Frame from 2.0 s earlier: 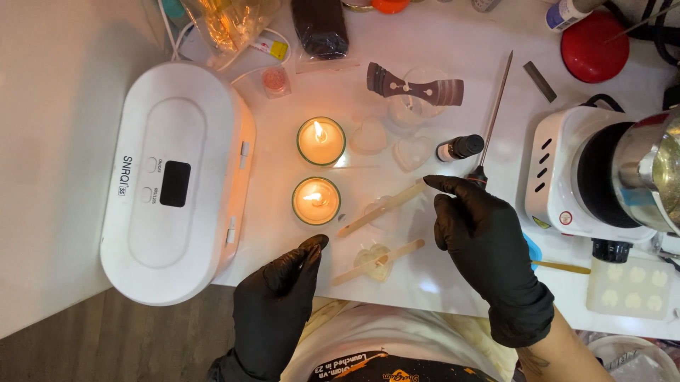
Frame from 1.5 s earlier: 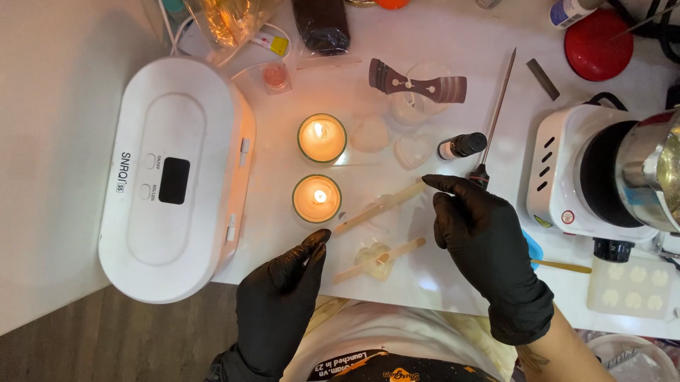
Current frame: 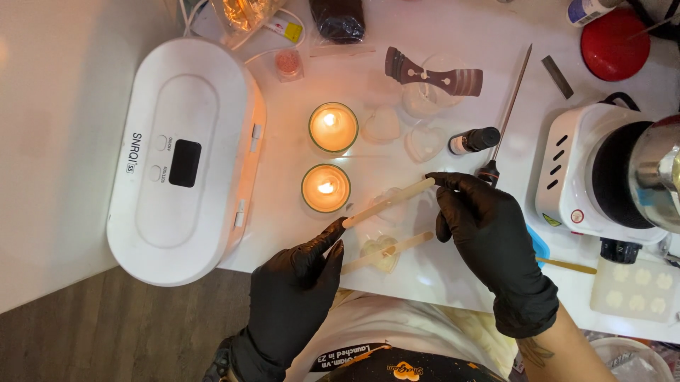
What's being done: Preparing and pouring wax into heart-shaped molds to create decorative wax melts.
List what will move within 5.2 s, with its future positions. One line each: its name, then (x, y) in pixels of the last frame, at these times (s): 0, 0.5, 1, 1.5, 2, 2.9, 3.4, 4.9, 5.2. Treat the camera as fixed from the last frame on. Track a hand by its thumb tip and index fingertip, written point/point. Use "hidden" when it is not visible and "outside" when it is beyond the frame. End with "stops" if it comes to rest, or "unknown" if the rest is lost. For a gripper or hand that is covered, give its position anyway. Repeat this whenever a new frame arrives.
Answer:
stainless steel wax melting pot: (663, 175) (663, 175) (663, 175) (663, 175) (663, 175) (663, 175) (663, 175) (593, 214) (557, 212)
left hand: (338, 254)/(335, 227) (339, 254)/(337, 226) (340, 255)/(338, 222) (339, 255)/(337, 220) (335, 251)/(336, 218) (339, 253)/(341, 221) (300, 259)/(304, 237) (318, 253)/(300, 269) (319, 257)/(300, 270)

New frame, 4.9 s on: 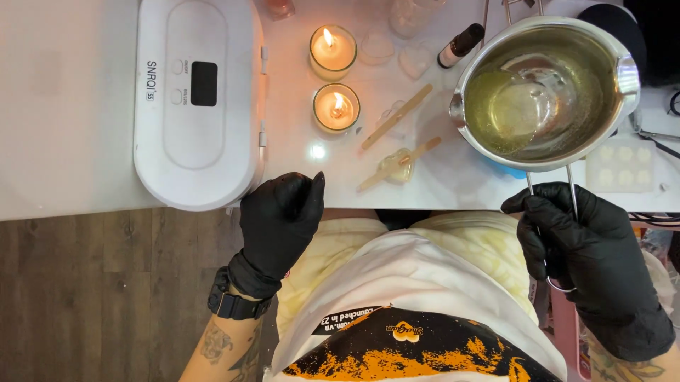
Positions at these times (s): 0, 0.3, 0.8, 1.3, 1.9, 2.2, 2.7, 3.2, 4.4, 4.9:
stainless steel wax melting pot: (542, 93) (514, 97) (504, 92) (491, 92) (485, 94) (486, 93) (485, 92) (483, 92) (474, 91) (495, 86)
right hand: (538, 202)/(516, 211) (514, 204)/(493, 209) (499, 193)/(484, 206) (486, 192)/(472, 201) (482, 195)/(473, 202) (485, 195)/(475, 202) (486, 195)/(476, 199) (484, 193)/(474, 199) (483, 190)/(473, 198) (515, 189)/(496, 195)

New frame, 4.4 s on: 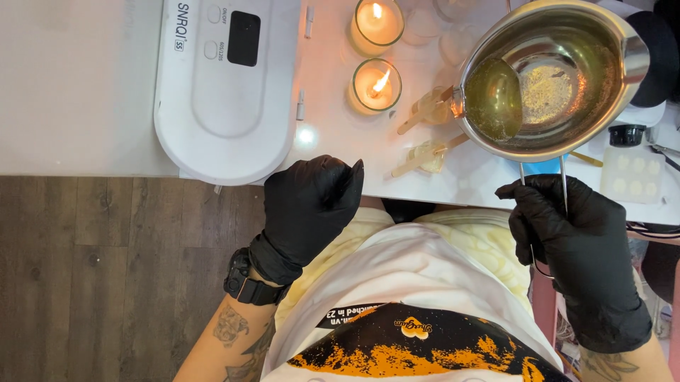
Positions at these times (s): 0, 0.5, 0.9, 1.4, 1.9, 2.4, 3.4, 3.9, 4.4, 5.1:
stainless steel wax melting pot: (550, 81) (579, 78) outside outside outside outside outside outside stops
left hand: (360, 170)/(337, 193) (360, 170)/(339, 188) (359, 164)/(343, 183) (351, 163)/(341, 174) (335, 157)/(324, 169) (330, 159)/(321, 175) (325, 157)/(318, 173) (332, 151)/(323, 168) (346, 139)/(336, 160) (343, 147)/(334, 168)
right hand: (523, 191)/(507, 197) (556, 193)/(531, 197) (646, 201)/(604, 206) outside/(662, 189) outside/(666, 171) outside/(655, 165) outside outside unknown

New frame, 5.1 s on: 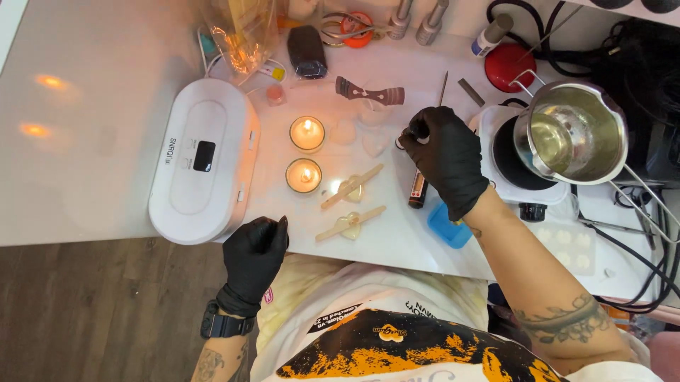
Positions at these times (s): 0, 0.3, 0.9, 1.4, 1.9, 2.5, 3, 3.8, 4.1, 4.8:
small dark fragrance bottle: (408, 137) (426, 89) hidden hidden hidden hidden hidden (441, 94) stops
bow-shaped metal wick holder: (370, 93) (370, 93) (370, 93) (373, 96) (383, 94) (390, 87) (393, 96) (395, 103) stops
right hand: (403, 140)/(419, 125) (425, 85)/(436, 79) (406, 82)/(416, 65) (401, 90)/(411, 80) (412, 90)/(421, 75) (426, 89)/(429, 69) (417, 105)/(414, 79) outside (636, 213)/(621, 197) (599, 221)/(569, 225)

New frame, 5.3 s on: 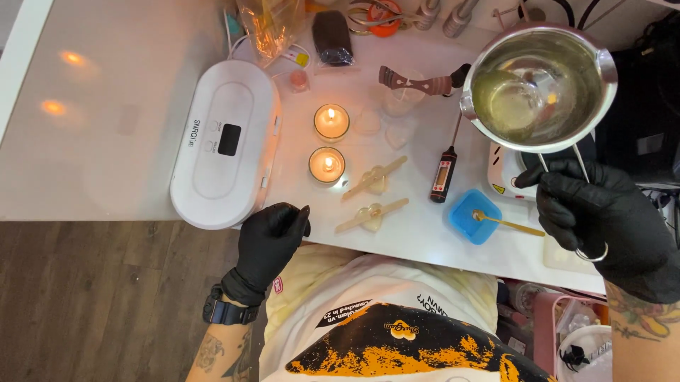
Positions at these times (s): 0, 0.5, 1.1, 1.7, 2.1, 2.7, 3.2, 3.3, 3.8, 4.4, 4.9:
stainless steel wax melting pot: (540, 87) (497, 56) (484, 57) (484, 56) (481, 57) (479, 59) (482, 58) (483, 58) (481, 56) (478, 55) (476, 52)
right hand: (551, 180)/(522, 183) (508, 147)/(492, 153) (497, 142)/(485, 150) (495, 143)/(486, 150) (492, 143)/(483, 150) (491, 147)/(481, 153) (494, 144)/(488, 153) (493, 144)/(488, 151) (491, 142)/(486, 148) (490, 144)/(483, 147) (487, 140)/(478, 142)

